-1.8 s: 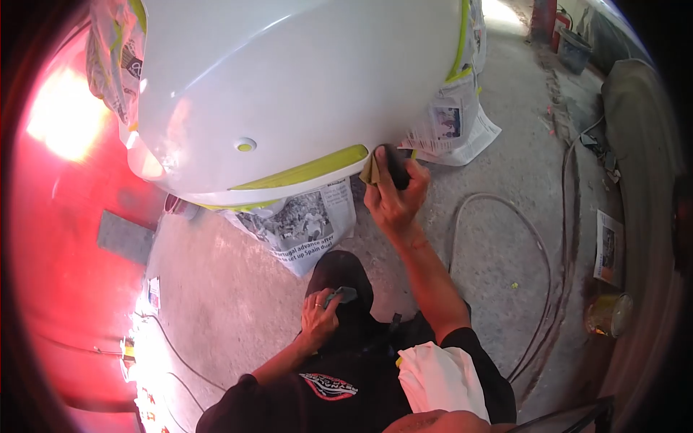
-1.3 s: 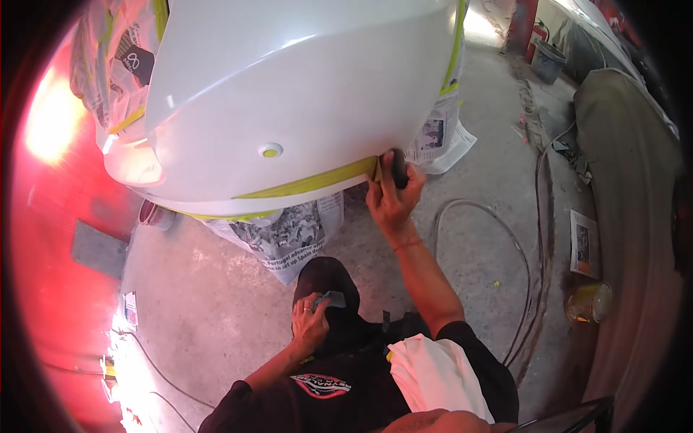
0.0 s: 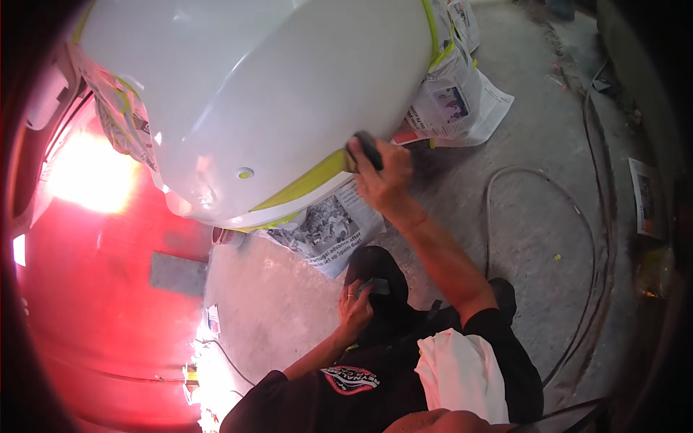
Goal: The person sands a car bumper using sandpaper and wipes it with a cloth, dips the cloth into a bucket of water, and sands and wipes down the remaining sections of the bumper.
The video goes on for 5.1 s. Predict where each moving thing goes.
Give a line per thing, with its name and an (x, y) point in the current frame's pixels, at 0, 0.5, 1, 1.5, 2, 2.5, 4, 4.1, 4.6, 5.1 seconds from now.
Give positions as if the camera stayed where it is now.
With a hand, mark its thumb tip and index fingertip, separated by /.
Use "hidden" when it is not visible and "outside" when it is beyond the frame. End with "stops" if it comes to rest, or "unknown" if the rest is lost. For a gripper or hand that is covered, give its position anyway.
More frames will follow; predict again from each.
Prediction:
black sanding block with sandpaper: (363, 152) (357, 148) (355, 147) (441, 177) (484, 219) (438, 269) (493, 317) (481, 288) (426, 226) (287, 169)
blue cloth: (375, 287) (375, 286) (376, 286) (305, 190) (372, 161) (358, 286) (195, 213) (200, 207) (240, 131) (367, 242)
left hand: (364, 297)/(371, 285) (363, 295)/(371, 284) (364, 294)/(372, 283) (303, 204)/(298, 183) (393, 177)/(405, 152) (354, 300)/(352, 285) (208, 217)/(197, 212) (222, 203)/(201, 202) (277, 133)/(256, 125) (366, 258)/(366, 243)
right hand: (357, 168)/(348, 143) (369, 160)/(354, 141) (365, 159)/(352, 140) (424, 182)/(430, 162) (470, 219)/(484, 204) (438, 270)/(444, 256) (482, 321)/(492, 314) (470, 290)/(482, 275) (409, 235)/(422, 204) (295, 187)/(266, 161)

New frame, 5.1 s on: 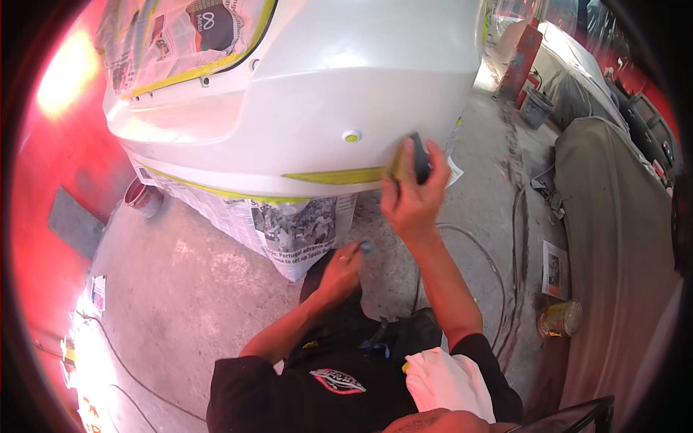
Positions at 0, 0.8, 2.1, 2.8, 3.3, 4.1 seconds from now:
black sanding block with sandpaper: (410, 160) (405, 161) (407, 129) (384, 165) (420, 191) (458, 247)
blue cloth: (364, 248) (336, 275) (335, 270) (336, 271) (322, 208) (244, 169)
left hand: (358, 263)/(362, 249) (327, 289)/(334, 276) (330, 284)/(335, 273) (332, 285)/(337, 273) (307, 236)/(311, 209) (295, 171)/(247, 153)
right hand: (394, 176)/(404, 144) (395, 169)/(389, 140) (398, 152)/(382, 128) (397, 160)/(378, 142) (414, 203)/(401, 183) (451, 253)/(461, 238)

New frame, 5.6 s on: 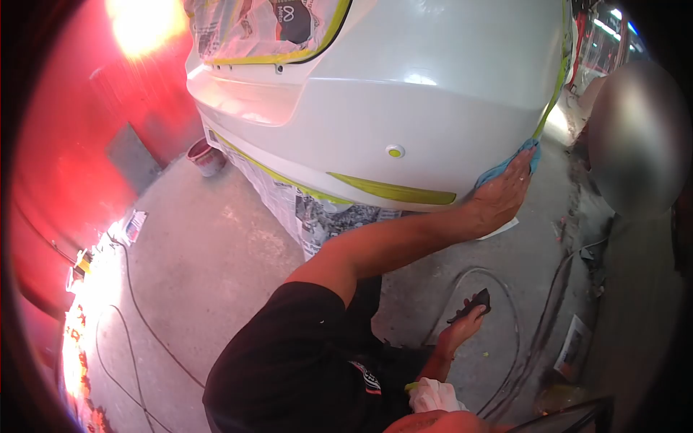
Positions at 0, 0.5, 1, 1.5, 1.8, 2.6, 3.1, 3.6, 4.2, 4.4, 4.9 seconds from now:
black sanding block with sandpaper: (476, 303) (480, 308) (528, 235) (533, 208) (540, 212) (526, 236) (541, 216) (558, 119) (552, 113) (552, 118) (564, 85)
blue cloth: (511, 165) (323, 151) (323, 135) (331, 101) (424, 39) (493, 158) (561, 91) (490, 152) (482, 170) stops
left hand: (527, 202)/(527, 165) (346, 176)/(330, 145) (350, 160)/(322, 110) (356, 125)/(321, 75) (430, 62)/(409, 5) (492, 166)/(494, 134) (559, 105)/(560, 86) (492, 172)/(491, 146) (478, 181)/(481, 147) (480, 180)/(486, 149) (486, 182)/(486, 149)
right hand: (483, 306)/(482, 296) (487, 308)/(479, 303) (532, 234)/(529, 228) (541, 203)/(539, 198) (543, 209)/(540, 202) (526, 233)/(522, 227) (540, 214)/(537, 209) (555, 125)/(560, 115) (544, 115)/(551, 106) (547, 111)/(554, 103) (559, 88)/(561, 82)

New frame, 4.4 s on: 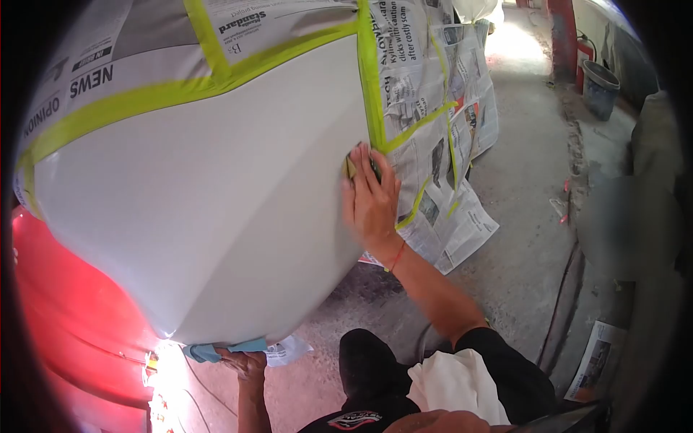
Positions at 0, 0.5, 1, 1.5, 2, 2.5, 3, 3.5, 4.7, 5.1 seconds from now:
black sanding block with sandpaper: (363, 166) (354, 83) (354, 84) (416, 222) (432, 249) (357, 123) (372, 180) (371, 310) (442, 315) (424, 324)
blue cloth: (224, 349) (224, 350) (220, 333) (367, 58) (363, 242) (240, 336) (242, 336) (310, 285) (202, 347) (202, 222)
left hand: (247, 342)/(207, 342) (248, 345)/(207, 342) (245, 329)/(210, 316) (373, 82)/(359, 44) (352, 273)/(360, 245) (252, 332)/(232, 321) (253, 332)/(235, 320) (323, 305)/(314, 288) (221, 330)/(183, 336) (241, 226)/(188, 210)
right hand: (344, 165)/(357, 134) (336, 106)/(349, 81) (333, 97)/(348, 73) (412, 231)/(415, 210) (428, 251)/(430, 236) (343, 148)/(350, 113) (360, 194)/(363, 167) (368, 318)/(368, 301) (438, 319)/(439, 313) (421, 325)/(422, 327)

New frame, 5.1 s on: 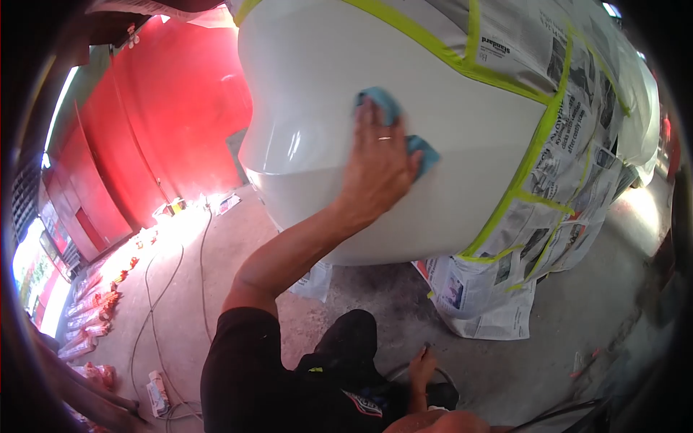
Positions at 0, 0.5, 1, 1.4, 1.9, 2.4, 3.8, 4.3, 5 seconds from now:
black sanding block with sandpaper: (424, 352) (427, 343) (429, 339) (424, 343) (422, 352) (427, 347) (429, 345) (396, 349) (376, 358)
blue cloth: (395, 128) (455, 81) (288, 5) (356, 33) (532, 128) (478, 130) outside (272, 101) (315, 169)
left hand: (417, 152)/(393, 113) (460, 114)/(457, 66) (289, 16)/outside (366, 63)/(352, 25) (530, 150)/(532, 116) (477, 159)/(476, 114) outside (266, 95)/(249, 90) (321, 203)/(312, 178)
right hand: (422, 350)/(421, 353) (423, 339)/(423, 342) (425, 334)/(426, 339) (422, 340)/(421, 345) (420, 349)/(419, 350) (424, 345)/(421, 348) (418, 349)/(425, 344) (387, 349)/(394, 352) (368, 355)/(376, 357)

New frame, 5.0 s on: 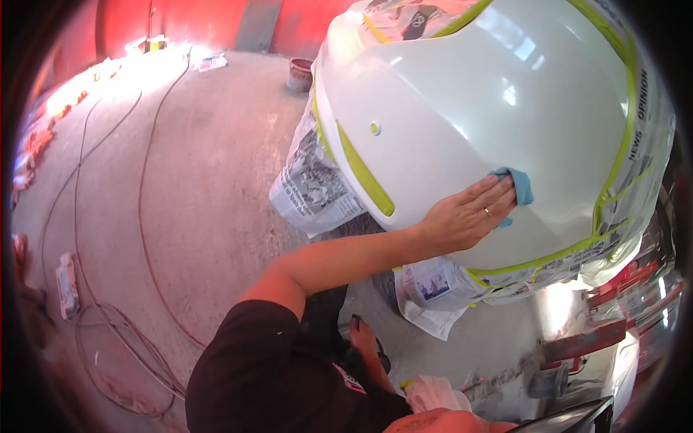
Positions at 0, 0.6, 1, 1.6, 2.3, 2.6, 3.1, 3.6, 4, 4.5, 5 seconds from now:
black sanding block with sandpaper: (356, 323) (358, 337) (367, 335) (373, 339) (377, 339) (368, 337) (376, 359) (351, 376) (325, 412) outside (246, 398)
blue cloth: (513, 191) (366, 59) (327, 85) (309, 161) (511, 160) (542, 241) (354, 325) (325, 354) (311, 396) (180, 381) (93, 173)
left hand: (488, 216)/(506, 196) (384, 64)/(361, 51) (329, 83)/(331, 84) (302, 158)/(300, 147) (500, 197)/(516, 166) (516, 254)/(538, 240) (362, 314)/(365, 315) (345, 336)/(341, 341) (329, 378)/(326, 390) (194, 338)/(196, 350) (120, 148)/(116, 167)
right hand: (352, 319)/(353, 320) (348, 337)/(352, 339) (363, 333)/(365, 338) (372, 334)/(372, 341) (373, 335)/(369, 342) (367, 336)/(364, 341) (373, 355)/(374, 356) (340, 367)/(350, 360) (323, 415)/(328, 394) outside (220, 382)/(239, 394)

